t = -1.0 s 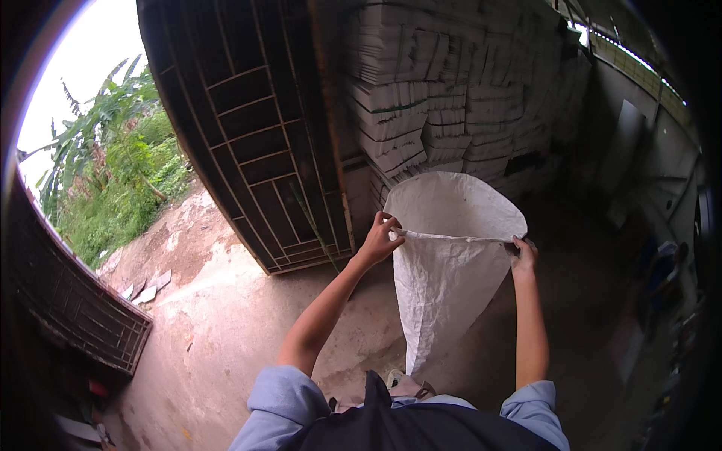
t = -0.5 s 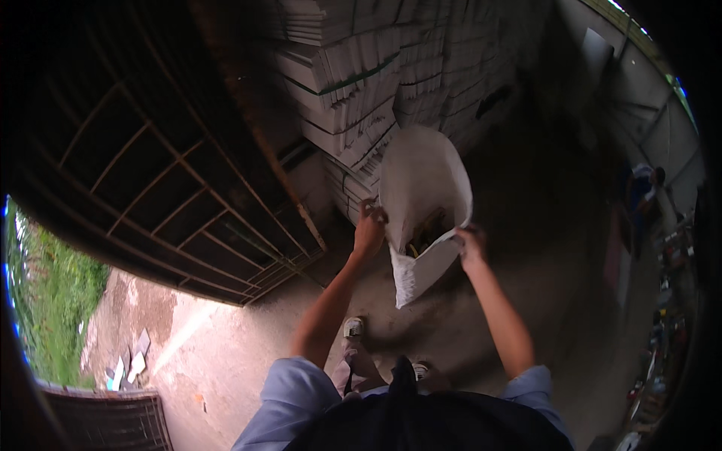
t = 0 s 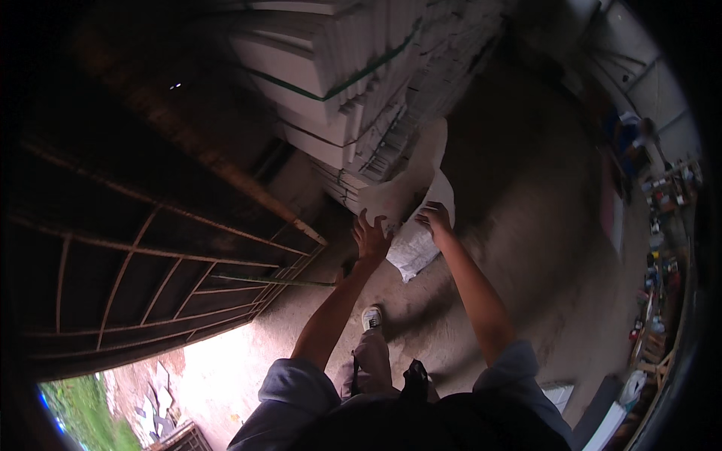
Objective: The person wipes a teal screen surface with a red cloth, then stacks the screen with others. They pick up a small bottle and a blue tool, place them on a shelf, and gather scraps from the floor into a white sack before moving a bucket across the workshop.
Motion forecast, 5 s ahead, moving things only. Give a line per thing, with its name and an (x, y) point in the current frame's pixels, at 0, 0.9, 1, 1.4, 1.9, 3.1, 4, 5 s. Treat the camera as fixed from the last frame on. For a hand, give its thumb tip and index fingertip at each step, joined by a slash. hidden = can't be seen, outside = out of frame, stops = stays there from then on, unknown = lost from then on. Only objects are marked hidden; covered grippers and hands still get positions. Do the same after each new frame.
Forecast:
white woven sack: (413, 214) (472, 364) stops
white bucket of rags: hidden outside outside outside outside outside outside (628, 387)
left hand: (388, 233)/(382, 215) (447, 416)/(454, 417) (445, 413)/(449, 415) (455, 427)/(457, 428) outside outside outside (626, 375)/(641, 360)
right hand: (419, 211)/(424, 202) outside outside outside outside outside outside (624, 404)/(627, 397)

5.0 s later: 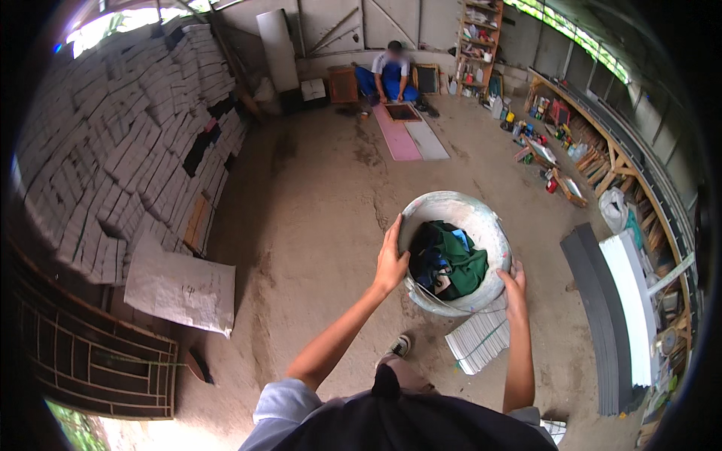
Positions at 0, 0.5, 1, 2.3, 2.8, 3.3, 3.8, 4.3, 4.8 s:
white bucket of rags: (453, 254) (496, 185) (535, 150) (521, 95) (508, 95) (509, 117) (506, 132) stops
left hand: (405, 253)/(399, 216) (464, 176)/(472, 163) (512, 138)/(517, 135) (507, 92)/(509, 91) (496, 93)/(498, 92) (499, 116)/(501, 115) (496, 131)/(499, 131) (499, 123)/(502, 121) (499, 122)/(503, 123)
right hand: (497, 269)/(508, 255) (521, 211)/(532, 208) (556, 174)/(563, 172) (536, 105)/(539, 105) (522, 107)/(522, 106) (520, 130)/(519, 128) (515, 144)/(514, 143) (510, 142)/(511, 144) (508, 137)/(508, 139)

